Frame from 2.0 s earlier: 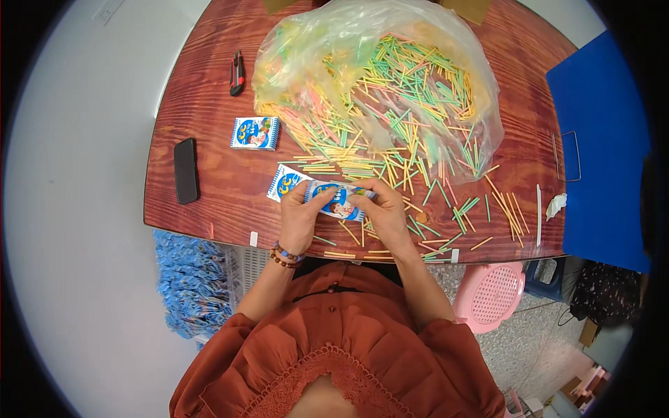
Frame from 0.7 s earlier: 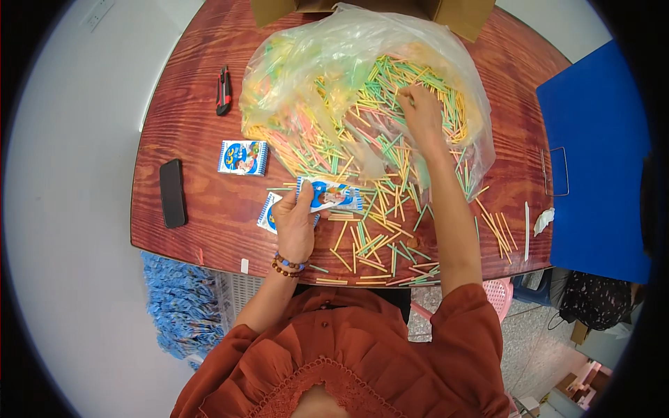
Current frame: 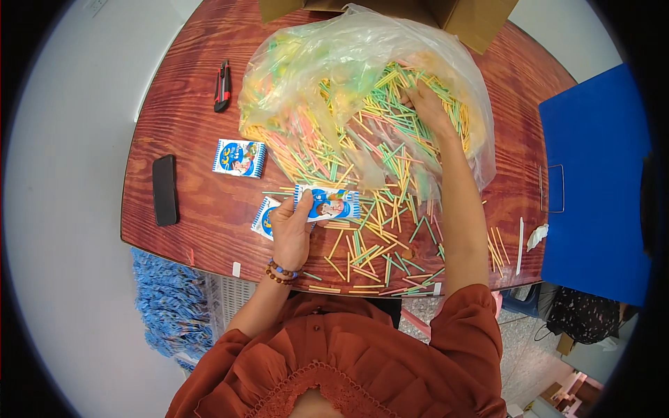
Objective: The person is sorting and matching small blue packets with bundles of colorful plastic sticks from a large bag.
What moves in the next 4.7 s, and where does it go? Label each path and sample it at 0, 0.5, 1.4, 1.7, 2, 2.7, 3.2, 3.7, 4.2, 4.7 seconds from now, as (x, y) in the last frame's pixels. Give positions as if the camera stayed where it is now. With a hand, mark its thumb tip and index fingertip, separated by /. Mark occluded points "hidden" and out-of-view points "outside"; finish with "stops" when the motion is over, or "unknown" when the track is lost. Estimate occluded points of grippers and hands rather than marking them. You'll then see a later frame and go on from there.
small blue and white packet: (327, 203) (326, 203) (325, 203) (326, 203) (328, 198) (348, 193) (346, 186) (377, 149) (371, 147) (367, 132)
bundle of colorful plastic sticks: hidden hidden (427, 95) (436, 96) (422, 108) (417, 196) (395, 187) hidden hidden hidden
left hand: (304, 193)/(316, 196) (304, 195)/(315, 194) (304, 196)/(314, 191) (305, 196)/(316, 194) (306, 190)/(321, 193) (323, 186)/(338, 188) (325, 179)/(344, 174) (350, 147)/(366, 143) (350, 142)/(365, 136) (349, 140)/(363, 129)
right hand: (408, 92)/(409, 93) (419, 82)/(414, 87) (416, 106)/(421, 100) (431, 98)/(423, 97) (417, 111)/(413, 105) (408, 190)/(405, 178) (380, 182)/(378, 163) (415, 133)/(401, 112) (402, 132)/(395, 107) (380, 166)/(382, 157)

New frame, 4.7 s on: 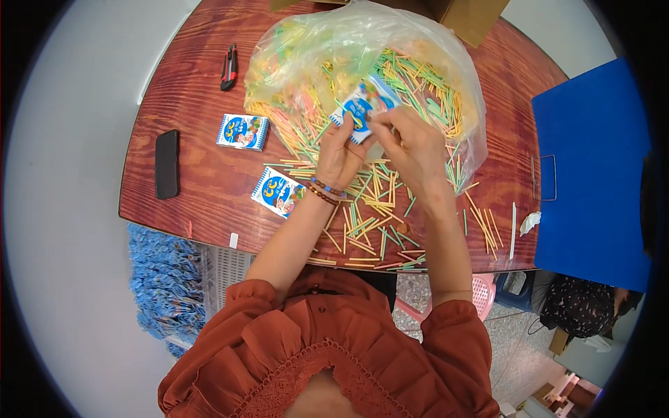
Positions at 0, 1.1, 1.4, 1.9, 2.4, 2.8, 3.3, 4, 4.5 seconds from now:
small blue and white packet: (365, 108) (368, 135) (361, 129) (292, 140) (241, 152) (238, 151) stops
small blue and white packet: (279, 192) (279, 192) (279, 192) (279, 192) (279, 192) (281, 195) (284, 182) (314, 166) (332, 165)
left hand: (348, 114)/(361, 105) (353, 130)/(362, 126) (344, 126)/(354, 123) (375, 136)/(358, 114) (233, 149)/(234, 150) (230, 148)/(225, 147) (230, 151)/(213, 143) (306, 158)/(307, 155) (318, 156)/(322, 153)
right hand: (377, 135)/(379, 127) (408, 124)/(407, 123) (389, 126)/(389, 111) (421, 102)/(416, 96) (269, 143)/(273, 135) (291, 187)/(303, 178) (296, 183)/(307, 180) (333, 161)/(329, 160) (346, 159)/(341, 160)

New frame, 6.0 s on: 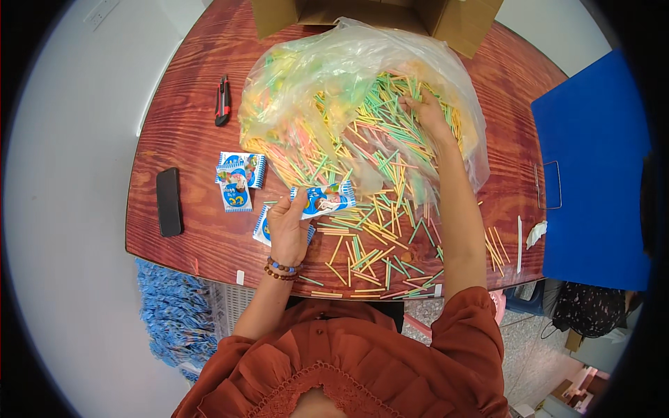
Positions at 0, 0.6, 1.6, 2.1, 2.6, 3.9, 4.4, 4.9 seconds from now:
small blue and white packet: (323, 200) (335, 202) (325, 193) (326, 192) (344, 190) (314, 173) (229, 195) (230, 196)
small blue and white packet: (278, 226) (278, 226) (278, 226) (278, 226) (278, 226) (278, 226) (283, 231) (296, 216)
bundle of colorful plastic sticks: hidden hidden hidden (415, 101) (421, 166) hidden hidden hidden
left hand: (301, 192)/(309, 194) (311, 193)/(319, 194) (302, 184)/(312, 189) (302, 185)/(312, 190) (314, 180)/(328, 184) (293, 178)/(302, 156) (227, 196)/(227, 193) (255, 203)/(245, 188)
right hand: (407, 97)/(408, 92) (401, 119)/(402, 116) (385, 107)/(384, 104) (402, 106)/(395, 105) (414, 161)/(407, 151) (336, 175)/(328, 165) (294, 224)/(307, 208) (306, 207)/(310, 208)

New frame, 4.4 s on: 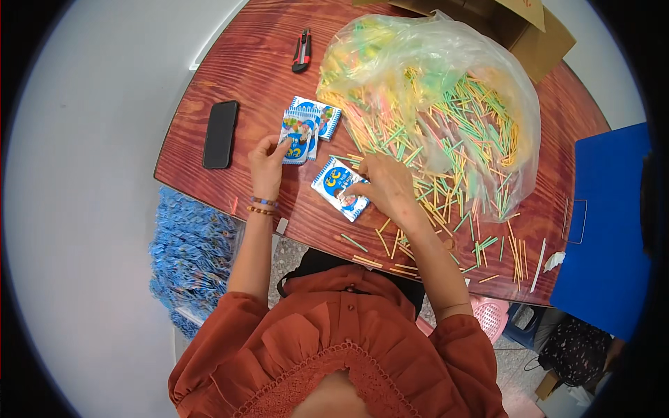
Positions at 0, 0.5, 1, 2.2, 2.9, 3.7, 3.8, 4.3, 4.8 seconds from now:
small blue and white packet: (342, 188) (361, 176) (390, 173) (390, 160) (385, 157) (394, 164) (396, 165) (411, 165) (413, 171)
bundle of colorful plastic sticks: hidden hidden hidden hidden hidden (474, 112) (468, 112) (486, 167) (468, 180)
left hand: (289, 141)/(289, 139) (323, 153)/(317, 136) (381, 155)/(384, 157) (370, 145)/(384, 147) (364, 140)/(379, 148) (375, 146)/(387, 152) (377, 145)/(389, 152) (388, 143)/(406, 152) (388, 148)/(407, 156)
right hand: (354, 185)/(370, 172) (372, 170)/(374, 172) (405, 167)/(400, 172) (456, 89)/(452, 86) (429, 92)/(428, 89) (471, 109)/(470, 101) (466, 113)/(465, 106) (489, 158)/(481, 147) (459, 174)/(456, 169)

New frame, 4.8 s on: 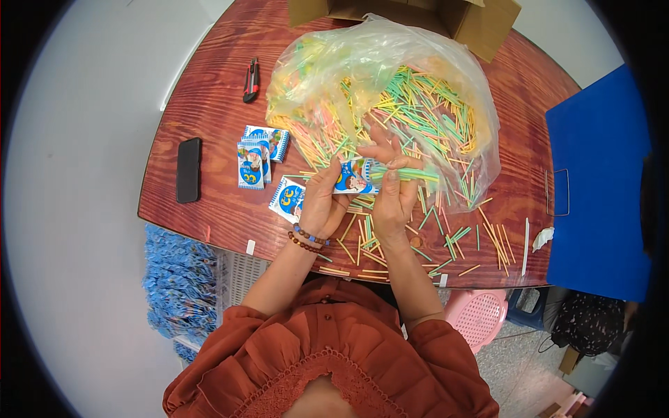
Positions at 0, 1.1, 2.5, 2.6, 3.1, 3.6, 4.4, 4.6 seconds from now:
small blue and white packet: (354, 176) (325, 137) (248, 172) stops
small blue and white packet: (296, 203) (296, 203) (307, 188) (307, 189) (331, 175) (355, 177) (345, 176) (343, 176)
left hand: (330, 158)/(350, 162) (307, 147)/(320, 129) (304, 180)/(296, 178) (299, 176)/(292, 175) (319, 163)/(322, 161) (348, 164)/(351, 169) (329, 165)/(334, 165) (327, 167)/(332, 167)
right hand: (392, 169)/(390, 165) (345, 139)/(341, 133) (323, 177)/(325, 175) (322, 176)/(324, 174) (345, 172)/(344, 172) (374, 169)/(367, 175) (428, 134)/(427, 113) (432, 129)/(437, 112)

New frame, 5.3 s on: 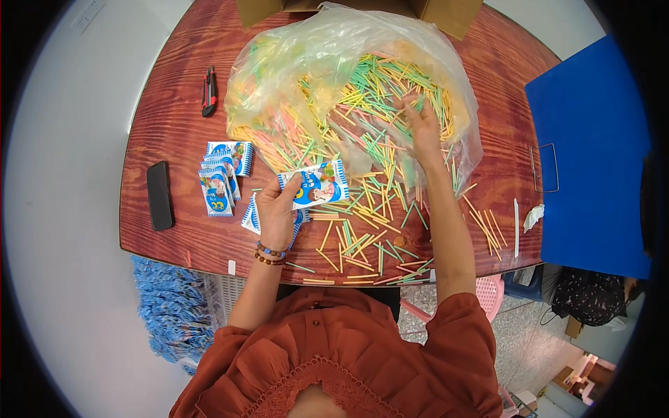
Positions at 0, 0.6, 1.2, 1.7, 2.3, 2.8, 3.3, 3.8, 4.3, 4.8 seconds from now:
small blue and white packet: (315, 184) (322, 173) (327, 170) (330, 157) (337, 139) (307, 135) (212, 198) stops
small blue and white packet: (278, 214) (278, 214) (278, 214) (278, 214) (278, 214) (278, 214) (278, 214) (278, 206) (289, 205) (324, 194)
bundle of colorful plastic sticks: (414, 106) (417, 130) (382, 162) (370, 140) hidden hidden hidden hidden hidden hidden
left hand: (295, 177)/(300, 175) (295, 166)/(310, 165) (305, 162)/(316, 160) (311, 151)/(323, 148) (318, 135)/(332, 126) (284, 138)/(297, 123) (215, 201)/(212, 194) (213, 199)/(202, 197) (282, 193)/(280, 191) (308, 180)/(311, 178)
right hand: (408, 105)/(405, 98) (420, 122)/(417, 114) (381, 157)/(376, 146) (369, 140)/(357, 131) (360, 124)/(352, 91) (326, 137)/(324, 116) (224, 180)/(222, 172) (292, 202)/(298, 184) (301, 198)/(303, 190) (332, 184)/(330, 185)

